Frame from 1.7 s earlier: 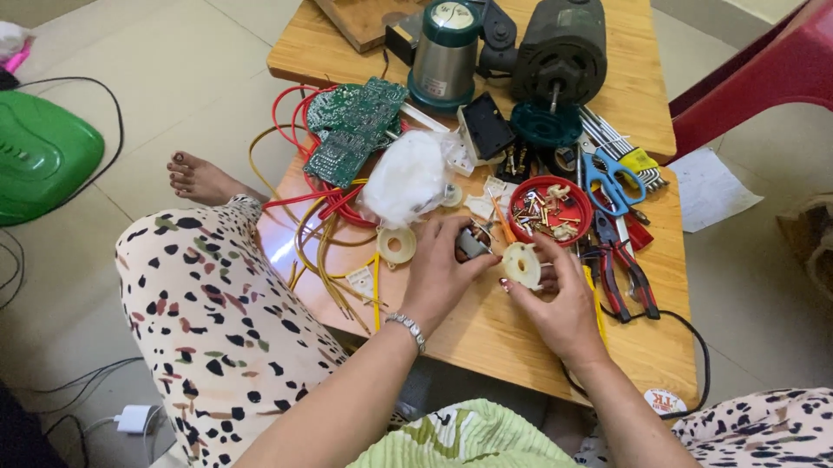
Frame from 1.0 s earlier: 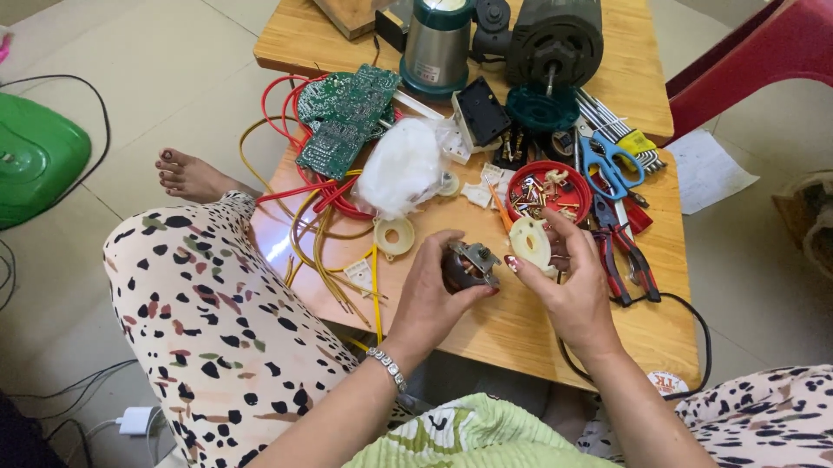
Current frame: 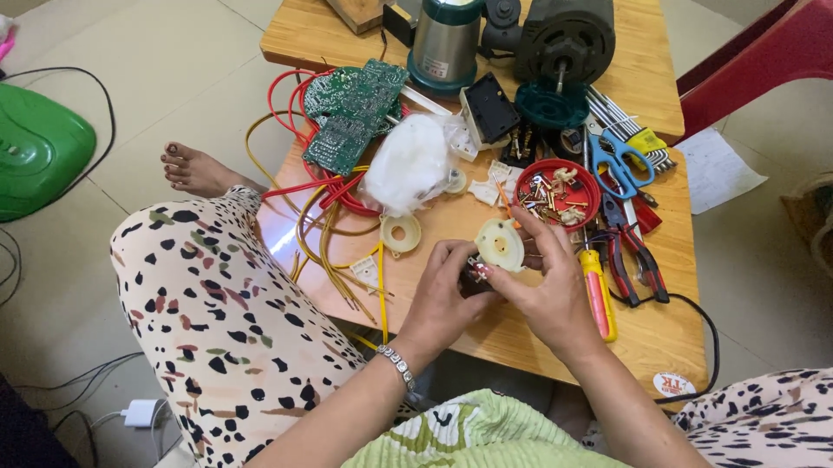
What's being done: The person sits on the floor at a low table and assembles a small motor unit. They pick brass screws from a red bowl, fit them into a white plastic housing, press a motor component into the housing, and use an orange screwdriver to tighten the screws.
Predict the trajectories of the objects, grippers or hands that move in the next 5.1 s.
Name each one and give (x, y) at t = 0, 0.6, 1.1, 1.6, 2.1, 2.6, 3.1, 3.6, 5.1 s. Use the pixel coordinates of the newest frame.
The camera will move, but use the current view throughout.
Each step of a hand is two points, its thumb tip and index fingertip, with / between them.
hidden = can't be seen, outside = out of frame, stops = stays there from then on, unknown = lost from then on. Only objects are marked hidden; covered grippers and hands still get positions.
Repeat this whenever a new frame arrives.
small dark metal motor: (474, 273) (457, 261) (452, 264) (453, 264) (454, 262) (448, 258) stops
round cream plastic housing cap: (500, 246) (488, 237) (478, 243) (476, 246) (479, 243) (472, 241) (473, 242) (473, 237) (472, 235)
left hand: (497, 295)/(483, 248) (488, 278)/(468, 230) (483, 277)/(467, 230) (476, 276)/(465, 229) (480, 278)/(468, 226) (472, 279)/(464, 208) (474, 276)/(464, 209) (487, 274)/(463, 212) (488, 273)/(459, 204)
right hand: (482, 273)/(517, 208) (468, 264)/(509, 202) (457, 269)/(496, 210) (456, 272)/(494, 212) (464, 271)/(496, 207) (467, 276)/(496, 208) (468, 272)/(499, 211) (479, 266)/(499, 205) (483, 261)/(491, 223)

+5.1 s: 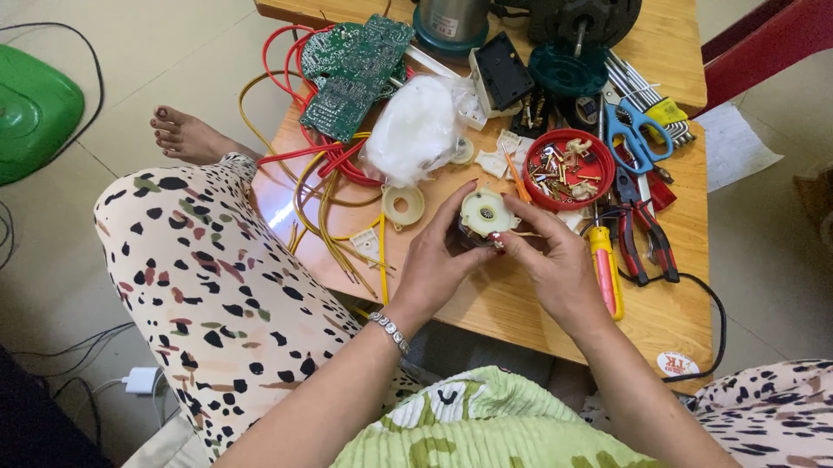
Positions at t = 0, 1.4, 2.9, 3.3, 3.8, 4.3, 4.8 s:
left hand: (503, 255)/(473, 180) (498, 261)/(480, 194) (489, 256)/(477, 200) (490, 258)/(480, 202) (491, 254)/(481, 186) (486, 257)/(474, 181) (486, 258)/(480, 186)
right hand: (498, 241)/(507, 201) (498, 258)/(517, 184) (464, 252)/(508, 195) (463, 252)/(508, 200) stops

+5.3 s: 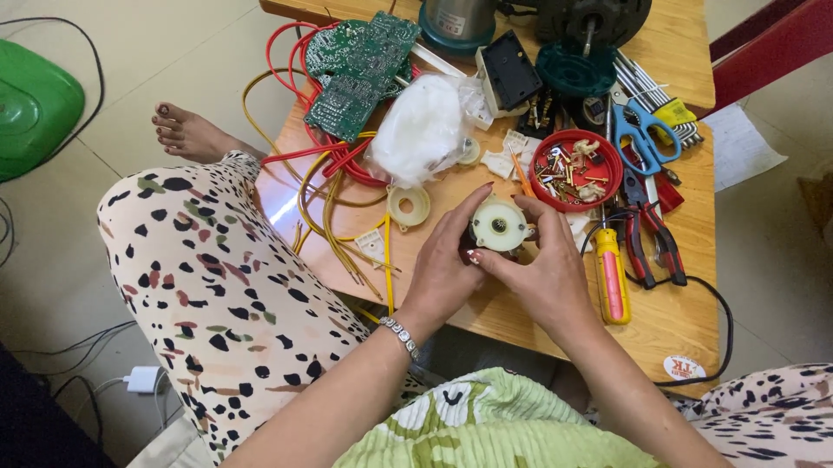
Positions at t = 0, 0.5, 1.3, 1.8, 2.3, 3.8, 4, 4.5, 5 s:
small dark metal motor: (471, 242) (471, 240) (471, 240) (474, 240) (473, 241) (472, 235) (473, 233) (485, 241) (491, 250)
orange screwdriver: (525, 182) (525, 182) (525, 182) (538, 194) (553, 200) (520, 194) stops
left hand: (490, 261)/(489, 184) (493, 259)/(485, 180) (515, 261)/(483, 196) (517, 261)/(486, 199) (514, 264)/(485, 201) (514, 260)/(472, 182) (509, 257)/(469, 190) (489, 236)/(474, 210) (485, 222)/(474, 202)
right hand: (474, 255)/(519, 199) (476, 253)/(517, 203) (547, 232)/(564, 221) (541, 235)/(560, 228) (559, 230)/(578, 216) (499, 215)/(503, 220) stops

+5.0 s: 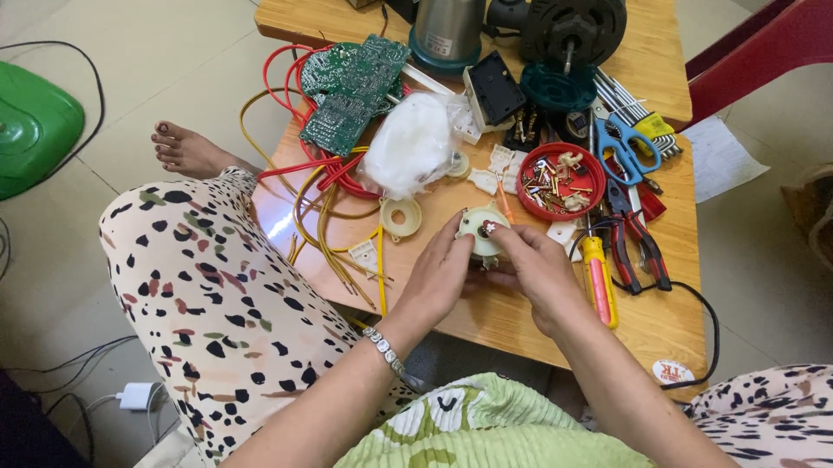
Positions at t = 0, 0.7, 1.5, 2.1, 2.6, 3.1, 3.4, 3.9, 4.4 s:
small dark metal motor: (479, 259) (480, 256) (462, 236) (448, 224) stops
round cream plastic housing cap: (484, 230) (486, 229) (485, 232) (468, 221) stops
orange screwdriver: (505, 203) (505, 203) (505, 203) (509, 222) (497, 204) stops
left hand: (472, 231)/(462, 213) (482, 241)/(465, 218) (479, 245)/(463, 210) (464, 236)/(444, 206) stops
right hand: (486, 226)/(491, 232) (487, 225)/(491, 235) (495, 226)/(489, 232) (523, 247)/(541, 239) (508, 230)/(502, 212) (495, 231)/(495, 220) (494, 234)/(496, 226) (491, 234)/(493, 227) (491, 241)/(494, 233)

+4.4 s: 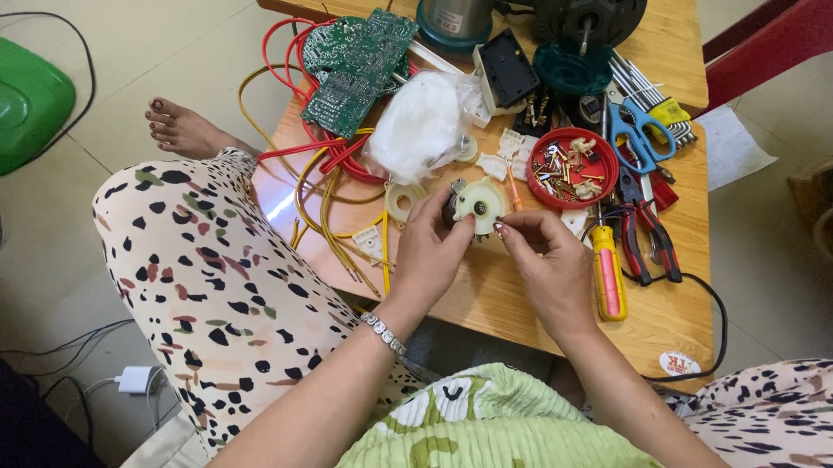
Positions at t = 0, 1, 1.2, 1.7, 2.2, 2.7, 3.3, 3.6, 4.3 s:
orange screwdriver: (515, 195) (515, 195) (515, 195) (515, 195) (515, 195) (515, 195) (526, 217) (535, 228) (555, 241)
left hand: (472, 221)/(451, 190) (474, 227)/(457, 190) (471, 227)/(457, 190) (468, 208)/(455, 185) (467, 207)/(453, 186) (468, 205)/(455, 187) (468, 198)/(453, 180) (469, 200)/(454, 179) (475, 206)/(464, 180)
right hand: (502, 231)/(506, 222) (493, 207)/(491, 212) (491, 208)/(490, 211) (488, 210)/(486, 210) (485, 208)/(485, 206) (530, 213)/(521, 218) (527, 242)/(539, 223) (536, 250)/(523, 238) (560, 266)/(551, 247)

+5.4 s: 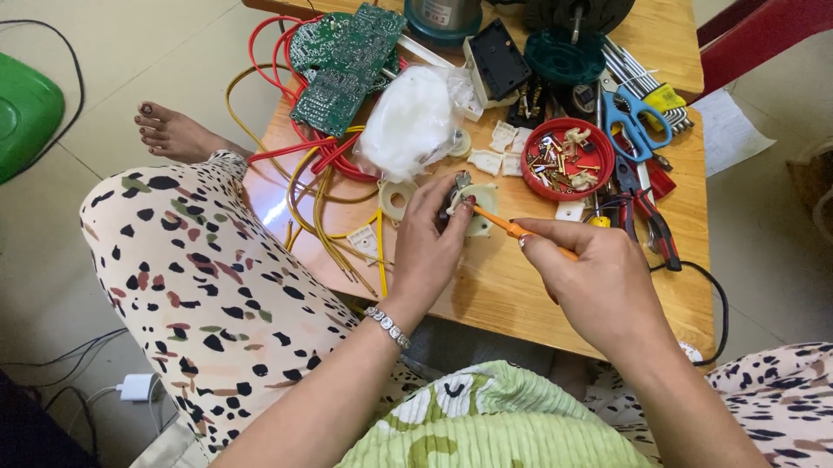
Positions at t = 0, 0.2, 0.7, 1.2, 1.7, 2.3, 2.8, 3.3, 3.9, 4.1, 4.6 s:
small dark metal motor: (452, 199) (451, 200) (451, 200) (446, 201) (447, 198) (464, 239) (463, 242) (463, 243) (456, 217) (451, 209) (451, 210)
orange screwdriver: (512, 227) (515, 227) (516, 224) (531, 217) (533, 213) (541, 212) (535, 211) (533, 208) (535, 202) (531, 205) (546, 201)
left hand: (468, 208)/(457, 177) (466, 208)/(455, 177) (471, 206)/(457, 178) (467, 200)/(452, 176) (462, 195)/(447, 170) (470, 205)/(464, 189) (473, 209)/(466, 192) (473, 209)/(468, 190) (473, 205)/(461, 185) stops
right hand: (532, 251)/(521, 228) (539, 247)/(528, 227) (537, 246)/(528, 229) (554, 234)/(536, 211) (547, 229)/(543, 204) (552, 231)/(549, 204) (548, 231)/(543, 206) (547, 227)/(542, 201) (561, 219)/(549, 199) (555, 223)/(543, 201) (569, 220)/(556, 199)

